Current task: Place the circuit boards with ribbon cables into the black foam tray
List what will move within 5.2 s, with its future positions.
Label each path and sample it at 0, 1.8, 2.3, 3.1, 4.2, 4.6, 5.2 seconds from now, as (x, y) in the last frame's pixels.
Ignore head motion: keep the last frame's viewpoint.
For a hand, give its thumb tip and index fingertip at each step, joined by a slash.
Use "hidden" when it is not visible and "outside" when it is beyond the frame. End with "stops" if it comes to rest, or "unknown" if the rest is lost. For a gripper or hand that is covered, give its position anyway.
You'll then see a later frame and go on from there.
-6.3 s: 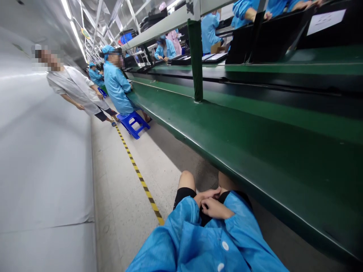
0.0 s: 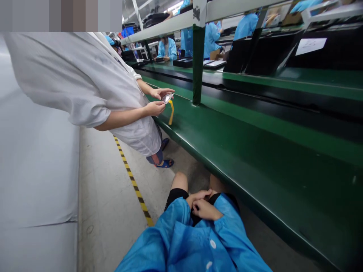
right hand: (195, 212)/(196, 214) (204, 205)/(204, 205) (204, 199)/(205, 198) (204, 201)/(204, 198) (198, 198)/(202, 198) (198, 198)/(202, 198) (198, 192)/(202, 193)

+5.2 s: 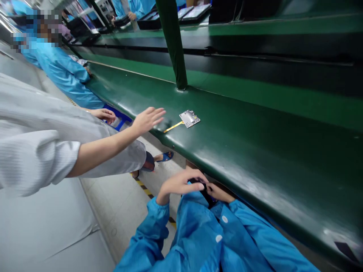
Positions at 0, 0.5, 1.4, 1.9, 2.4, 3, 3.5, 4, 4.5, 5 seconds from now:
circuit board with yellow ribbon cable: (189, 119) (191, 118) (193, 113) (196, 118) (204, 124) (207, 128) (212, 129) (219, 117) (226, 128) (220, 128)
left hand: (207, 186)/(211, 184) (192, 127)/(189, 108) (194, 114)/(194, 113) (197, 115)/(197, 116) (205, 119)/(200, 122) (202, 116)/(199, 123) (205, 116)/(200, 124) (193, 115)/(189, 118) (212, 131)/(209, 115) (216, 140)/(210, 118)
right hand: (205, 190)/(209, 191) (213, 202)/(219, 205) (216, 204)/(222, 209) (196, 131)/(201, 122) (202, 120)/(203, 119) (208, 121)/(209, 119) (211, 120)/(214, 118) (225, 117)/(227, 115) (232, 121)/(232, 115) (224, 120)/(226, 113)

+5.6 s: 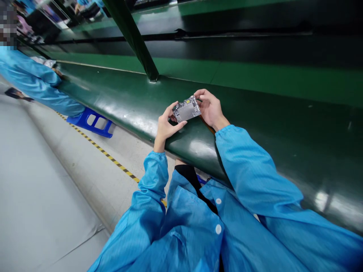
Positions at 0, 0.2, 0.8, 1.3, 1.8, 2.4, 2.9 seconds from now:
left hand: (187, 123)/(178, 103) (187, 122)/(177, 102) (187, 121)/(176, 102) (170, 111)/(179, 123) (172, 109)/(175, 125) (173, 108)/(173, 123) (173, 108)/(168, 123)
right hand: (198, 96)/(198, 96) (198, 97)/(197, 96) (196, 100)/(196, 95) (187, 100)/(190, 99) (187, 102)/(193, 101) (190, 102)/(192, 99) (188, 104)/(190, 101)

